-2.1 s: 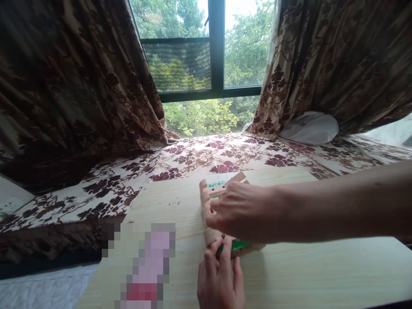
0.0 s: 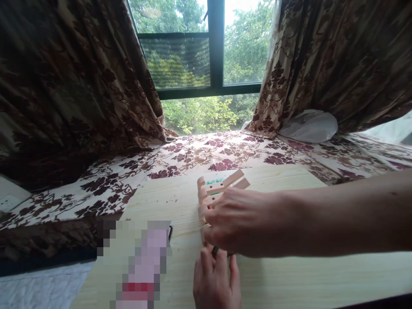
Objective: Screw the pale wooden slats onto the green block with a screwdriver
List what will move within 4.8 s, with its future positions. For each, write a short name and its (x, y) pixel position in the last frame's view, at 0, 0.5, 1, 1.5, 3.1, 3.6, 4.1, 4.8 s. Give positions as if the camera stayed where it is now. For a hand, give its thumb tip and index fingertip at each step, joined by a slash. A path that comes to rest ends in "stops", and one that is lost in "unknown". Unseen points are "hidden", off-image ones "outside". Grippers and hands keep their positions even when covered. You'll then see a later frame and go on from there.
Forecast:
left hand: (226, 256)/(226, 247) (224, 254)/(225, 238) stops
right hand: (223, 232)/(223, 236) (224, 226)/(225, 227) (222, 218)/(225, 218) (223, 221)/(228, 224) (224, 223)/(222, 225) (216, 218)/(221, 220) (230, 234)/(222, 232) (224, 230)/(226, 231)

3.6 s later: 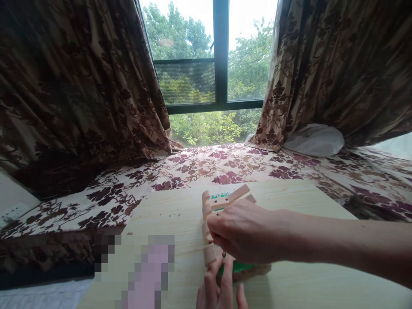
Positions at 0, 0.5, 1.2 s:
right hand: (223, 236)/(228, 239) (238, 255)/(230, 251) (232, 250)/(234, 250)

